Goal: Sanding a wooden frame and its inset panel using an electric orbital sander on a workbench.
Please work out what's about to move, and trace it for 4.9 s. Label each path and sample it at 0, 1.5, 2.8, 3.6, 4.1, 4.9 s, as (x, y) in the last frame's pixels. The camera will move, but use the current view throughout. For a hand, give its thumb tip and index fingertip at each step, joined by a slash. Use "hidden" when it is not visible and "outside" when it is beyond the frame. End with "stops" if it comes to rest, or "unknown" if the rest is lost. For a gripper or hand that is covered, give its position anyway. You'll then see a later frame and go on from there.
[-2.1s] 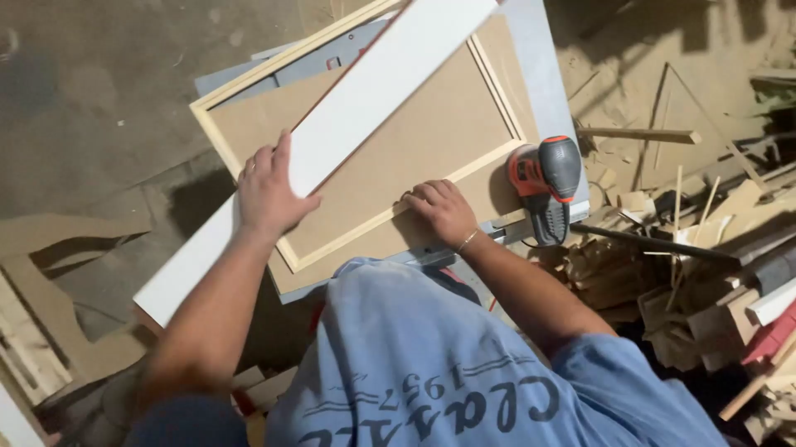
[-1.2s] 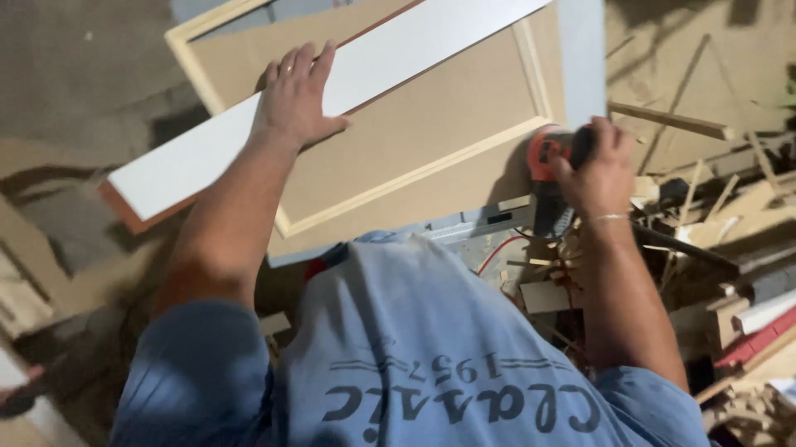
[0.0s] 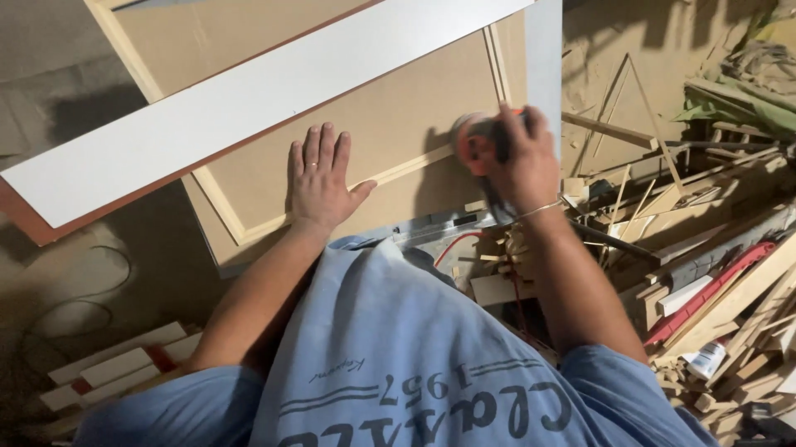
orange and black orbital sander: (488, 147) (521, 126) (531, 119) (427, 174) (529, 135) (530, 126)
right hand: (484, 159)/(500, 107) (523, 130)/(557, 72) (538, 127)/(559, 66) (420, 198)/(428, 146) (529, 142)/(563, 87) (533, 132)/(566, 72)

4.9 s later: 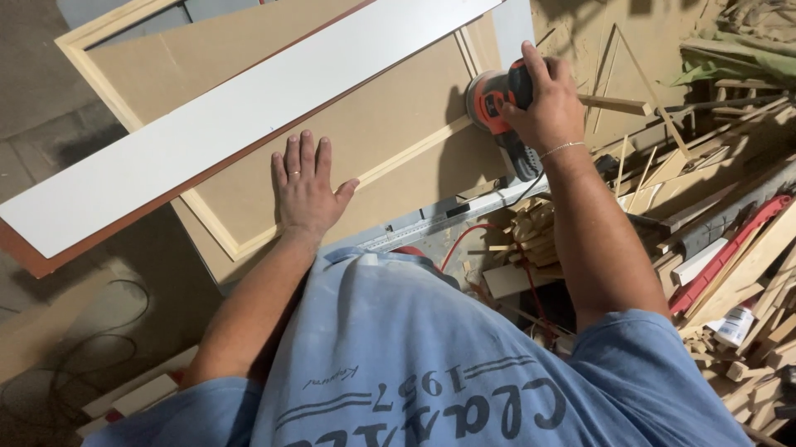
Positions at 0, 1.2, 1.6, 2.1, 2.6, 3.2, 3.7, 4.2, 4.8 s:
orange and black orbital sander: (502, 104) (438, 141) (442, 141) (488, 95) (497, 87) (424, 154) (460, 136) (462, 141) (349, 204)
left hand: (355, 181)/(325, 138) (354, 182)/(323, 138) (355, 183)/(322, 141) (355, 182)/(323, 139) (356, 182)/(322, 139) (354, 182)/(323, 139) (350, 179)/(323, 140) (297, 183)/(295, 165) (230, 226)/(206, 192)
right hand: (506, 110)/(529, 44) (431, 156)/(446, 103) (432, 156)/(448, 106) (486, 102)/(511, 36) (498, 87)/(522, 21) (414, 172)/(425, 122) (454, 156)/(470, 98) (463, 144)/(481, 87) (351, 214)/(356, 158)

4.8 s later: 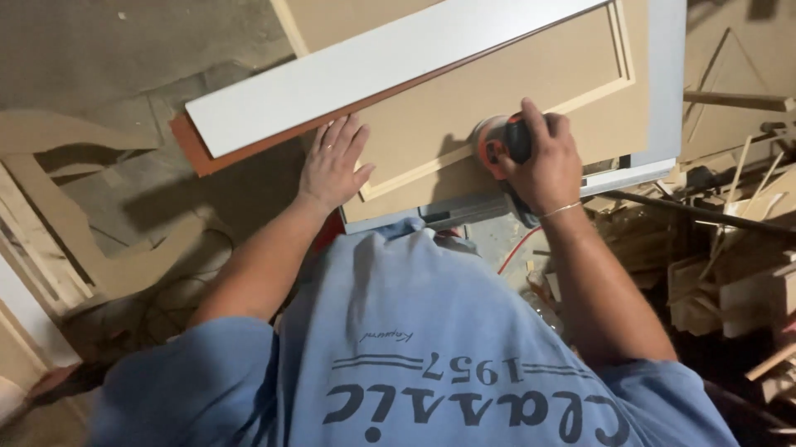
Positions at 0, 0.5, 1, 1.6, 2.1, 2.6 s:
orange and black orbital sander: (505, 149) (395, 190) (519, 144) (567, 118) (453, 156) (388, 185)
long white and red-brown boards: (417, 56) (417, 56) (417, 56) (417, 56) (417, 56) (414, 40)
left hand: (374, 166)/(366, 129) (371, 163)/(368, 126) (371, 164)/(370, 126) (372, 163)/(372, 126) (377, 170)/(374, 135) (338, 82)/(303, 30)
right hand: (503, 160)/(526, 103) (396, 221)/(387, 166) (512, 149)/(544, 96) (573, 118)/(610, 61) (453, 173)/(464, 113) (393, 206)/(388, 156)

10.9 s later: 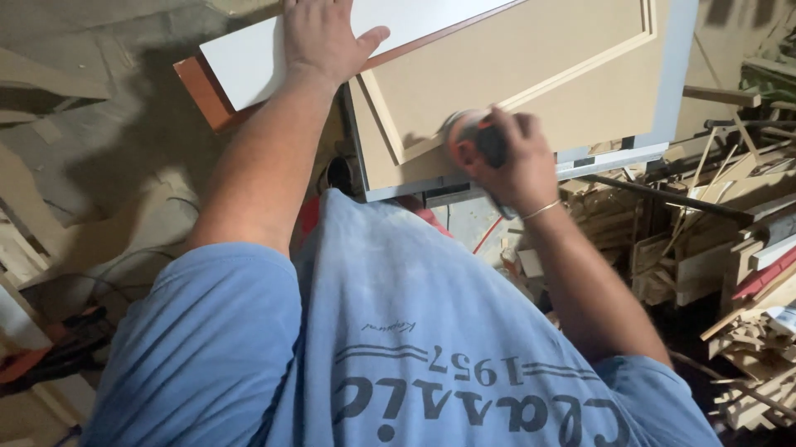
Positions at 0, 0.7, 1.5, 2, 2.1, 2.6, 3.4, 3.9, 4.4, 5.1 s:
orange and black orbital sander: (476, 143) (438, 148) (589, 97) (593, 83) (578, 88) (496, 128) (515, 117) (493, 131) (612, 84) (623, 76)
long white and red-brown boards: (425, 11) (432, 11) (443, 6) (447, 7) (448, 6) (449, 6) outside outside outside outside
left hand: (391, 29)/outside (387, 30)/outside (385, 34)/outside (386, 33)/outside (386, 33)/outside (388, 32)/outside (445, 2)/outside outside stops
right hand: (472, 158)/(491, 111) (435, 173)/(440, 121) (585, 94)/(628, 46) (595, 89)/(622, 37) (579, 97)/(609, 36) (482, 141)/(504, 94) (496, 138)/(516, 85) (478, 164)/(477, 112) (598, 91)/(628, 53) (625, 82)/(659, 36)

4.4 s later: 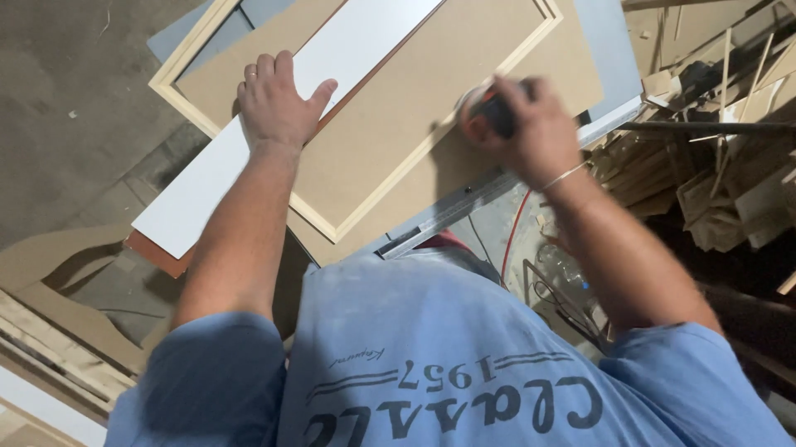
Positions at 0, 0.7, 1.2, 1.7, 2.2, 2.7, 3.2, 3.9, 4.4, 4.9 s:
orange and black orbital sander: (490, 114) (510, 91) (447, 149) (360, 219) (354, 227) (412, 167) (479, 99) (564, 44) (484, 112) (384, 203)
long white and red-brown boards: (326, 73) (319, 75) (307, 86) (306, 84) (307, 83) (316, 73) (328, 62) (330, 60) (316, 72) (305, 81)
right hand: (477, 127)/(493, 79) (515, 96)/(529, 40) (453, 166)/(455, 105) (366, 251)/(341, 213) (338, 265)/(330, 229) (416, 192)/(402, 145) (476, 122)/(482, 59) (568, 43)/(598, 13) (480, 124)/(498, 59) (389, 229)/(375, 185)

